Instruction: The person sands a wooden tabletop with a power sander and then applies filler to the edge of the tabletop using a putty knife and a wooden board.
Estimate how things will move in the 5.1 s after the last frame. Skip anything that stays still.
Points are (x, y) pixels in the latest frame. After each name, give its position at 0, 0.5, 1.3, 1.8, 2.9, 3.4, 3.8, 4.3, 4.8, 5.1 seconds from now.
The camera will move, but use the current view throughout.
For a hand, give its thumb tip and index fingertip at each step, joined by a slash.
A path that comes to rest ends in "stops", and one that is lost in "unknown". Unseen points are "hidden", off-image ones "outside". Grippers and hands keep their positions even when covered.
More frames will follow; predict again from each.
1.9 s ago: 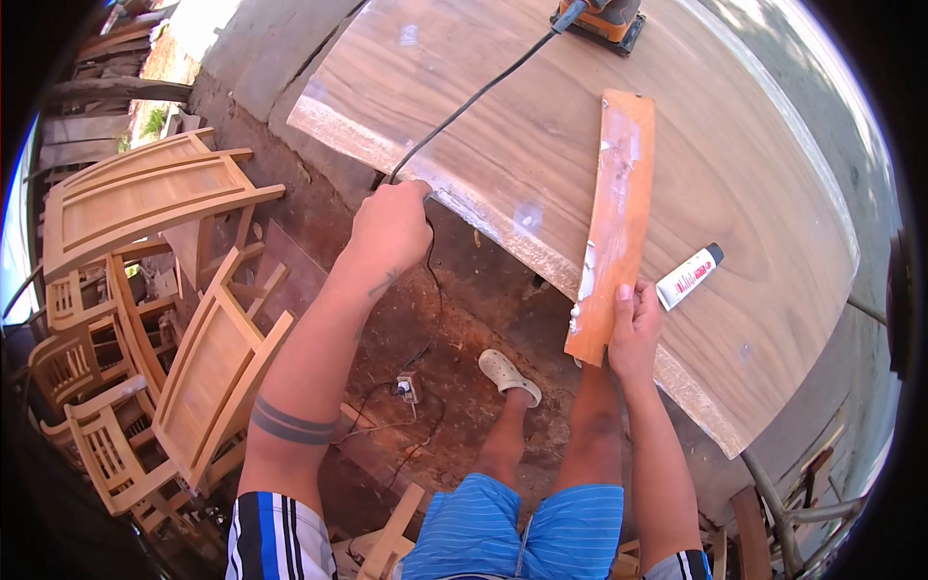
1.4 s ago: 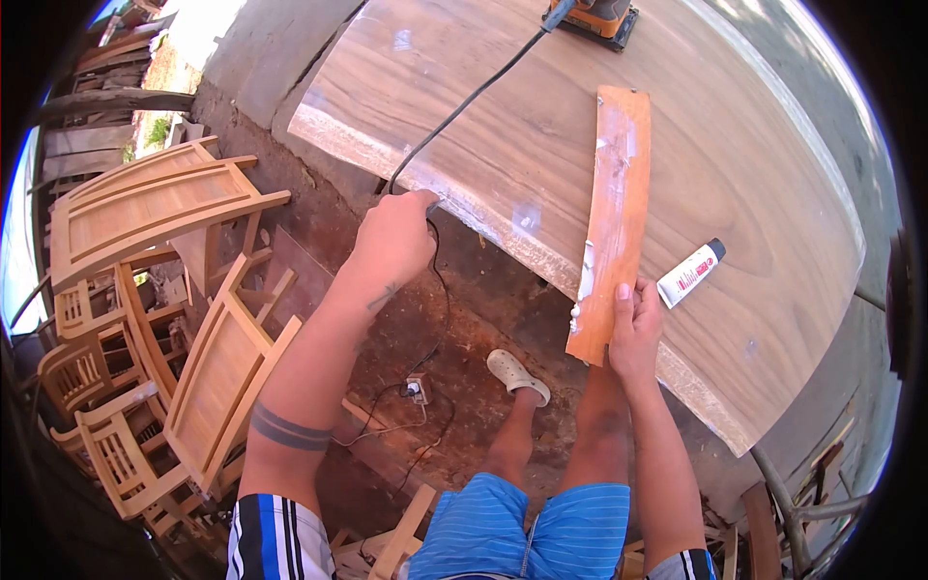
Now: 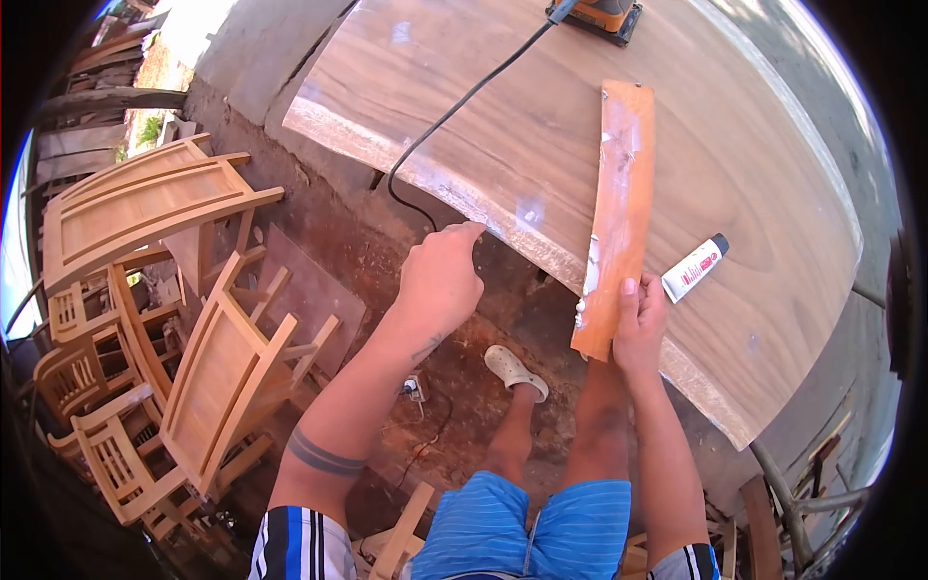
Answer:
orange wooden mixing board: (619, 219) (621, 218) (643, 228) (625, 224) (621, 226) (628, 247) (642, 268) (629, 268) (626, 264) (642, 273)
metal putty knife: (478, 236) (476, 232) (504, 344) (532, 288) (568, 339) (589, 288) (526, 301) (563, 396) (532, 365) (532, 336)
left hand: (449, 259)/(474, 224) (455, 263)/(476, 226) (505, 374)/(533, 354) (508, 326)/(553, 295) (554, 363)/(598, 346) (573, 335)/(628, 308) (524, 355)/(577, 331) (559, 415)/(619, 400) (543, 404)/(607, 375) (531, 379)/(581, 354)
right hand: (628, 279)/(622, 277) (629, 278)/(623, 276) (668, 278)/(626, 281) (642, 283)/(625, 296) (642, 290)/(632, 296) (655, 308)/(628, 314) (669, 329)/(629, 323) (661, 326)/(629, 324) (653, 325)/(622, 325) (667, 327)/(627, 326)

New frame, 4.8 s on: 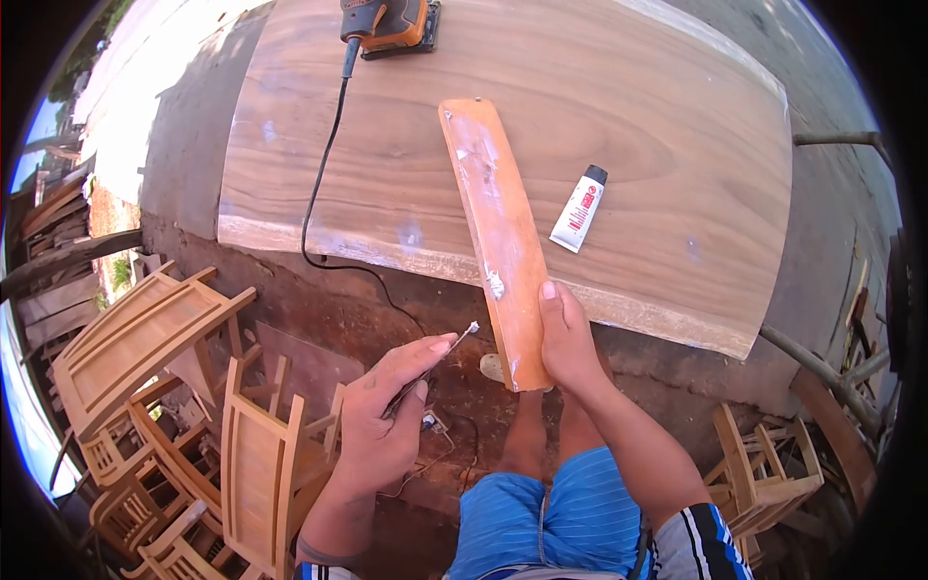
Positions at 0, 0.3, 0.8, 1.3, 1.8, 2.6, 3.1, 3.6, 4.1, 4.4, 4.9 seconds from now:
orange wooden mixing board: (502, 241) (514, 243) (511, 209) stops
metal putty knife: (435, 364) (455, 337) (420, 355) (419, 177) stops
white tube with red label: (579, 213) (579, 213) (579, 213) (577, 215) (611, 342) (463, 428) (480, 390) (522, 351) (480, 291) (472, 234) (478, 232)
black tube cap: (596, 174) (596, 174) (596, 174) (598, 173) (555, 258) (455, 423) (493, 378) (553, 337) (603, 273) (601, 254) (601, 256)
left hand: (430, 393)/(459, 352) (453, 375)/(477, 338) (414, 374)/(411, 330) (398, 188)/(370, 165) (589, 359)/(587, 329) (484, 437)/(480, 419) (494, 403)/(478, 383) (534, 377)/(525, 337) (499, 298)/(498, 273) (479, 243)/(479, 224) (481, 236)/(483, 220)
right hand: (547, 283)/(526, 295) (555, 280)/(522, 296) (547, 262)/(549, 270) (591, 178)/(610, 170) (615, 320)/(620, 330) (456, 436)/(449, 413) (502, 400)/(478, 375) (546, 361)/(546, 328) (591, 285)/(604, 258) (587, 263)/(602, 245) (591, 263)/(604, 245)

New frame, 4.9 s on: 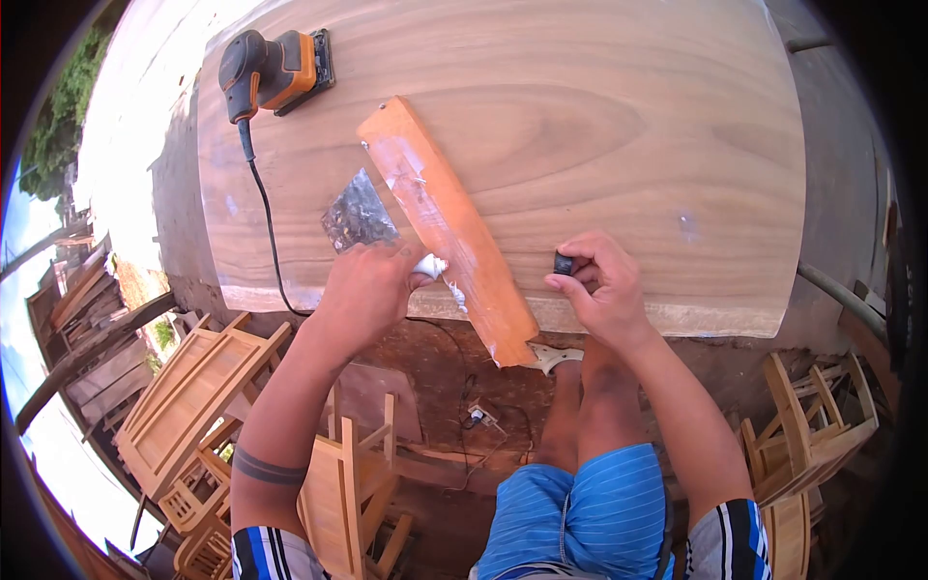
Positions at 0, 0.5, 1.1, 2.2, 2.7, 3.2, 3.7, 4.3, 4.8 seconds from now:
white tube with red label: (428, 265) (433, 266) (438, 266) (439, 271) (414, 281) (384, 295) (441, 382) (487, 414) (502, 414)
black tube cap: (564, 264) (562, 265) (561, 266) (561, 267) (560, 266) (555, 267) (474, 379) (497, 409) (490, 418)
left hand: (420, 278)/(420, 259) (423, 279)/(418, 263) (424, 277)/(424, 263) (422, 281)/(413, 279) (426, 286)/(427, 282) (397, 314)/(398, 280) (460, 408)/(459, 374) (475, 445)/(471, 433) (484, 448)/(479, 415)
right hand: (552, 276)/(563, 252) (551, 277)/(563, 252) (550, 279)/(562, 254) (549, 280)/(562, 254) (550, 279)/(562, 254) (546, 294)/(550, 261) (493, 381)/(467, 373) (502, 424)/(500, 411) (483, 415)/(503, 417)

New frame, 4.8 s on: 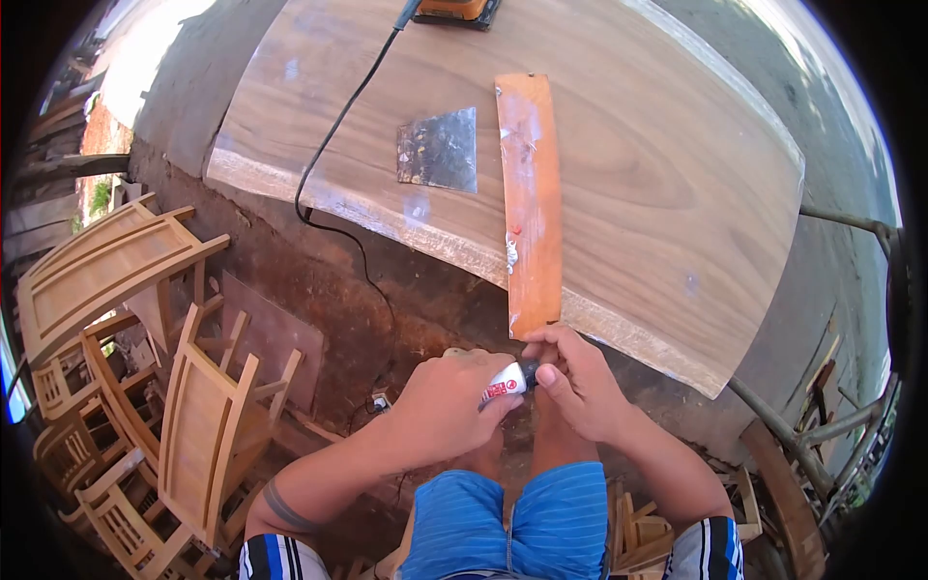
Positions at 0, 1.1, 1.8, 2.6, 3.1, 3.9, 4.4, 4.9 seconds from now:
orange wooden mixing board: (532, 203) (532, 203) (532, 203) (530, 197) (531, 196) (533, 207) (549, 300) (540, 310)
metal putty knife: (439, 151) (439, 151) (439, 150) (477, 83) (465, 140) (439, 158) (471, 335) (510, 379)
white tube with red label: (503, 384) (560, 364) (671, 244) stops
black tube cap: (531, 373) (584, 354) (694, 275) stops
left hand: (513, 404)/(512, 370) (566, 385)/(572, 335) (436, 152)/(410, 140) (443, 88)/(474, 78) (457, 143)/(467, 136) (419, 189)/(442, 139) (429, 363)/(488, 317) (476, 393)/(522, 372)
right hand: (533, 365)/(537, 376) (589, 321)/(580, 359) (555, 353)/(561, 349) (532, 325)/(526, 319) (539, 312)/(520, 312) (554, 261)/(532, 260) (561, 363)/(553, 367) (544, 375)/(543, 382)

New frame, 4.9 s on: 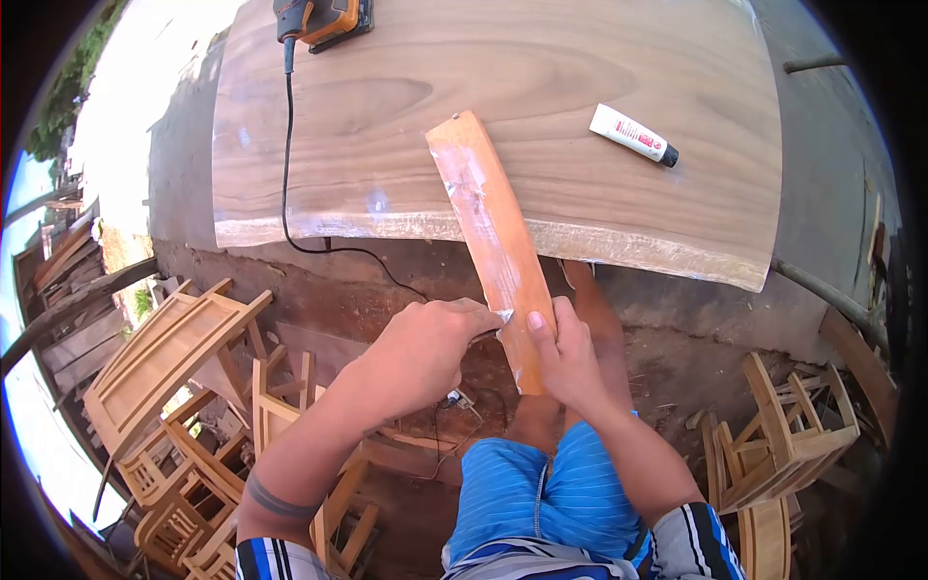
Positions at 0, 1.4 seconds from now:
metal putty knife: (489, 326) (477, 373)
left hand: (452, 348)/(495, 315) (448, 391)/(494, 356)
right hand: (532, 314)/(542, 323) (544, 307)/(523, 307)

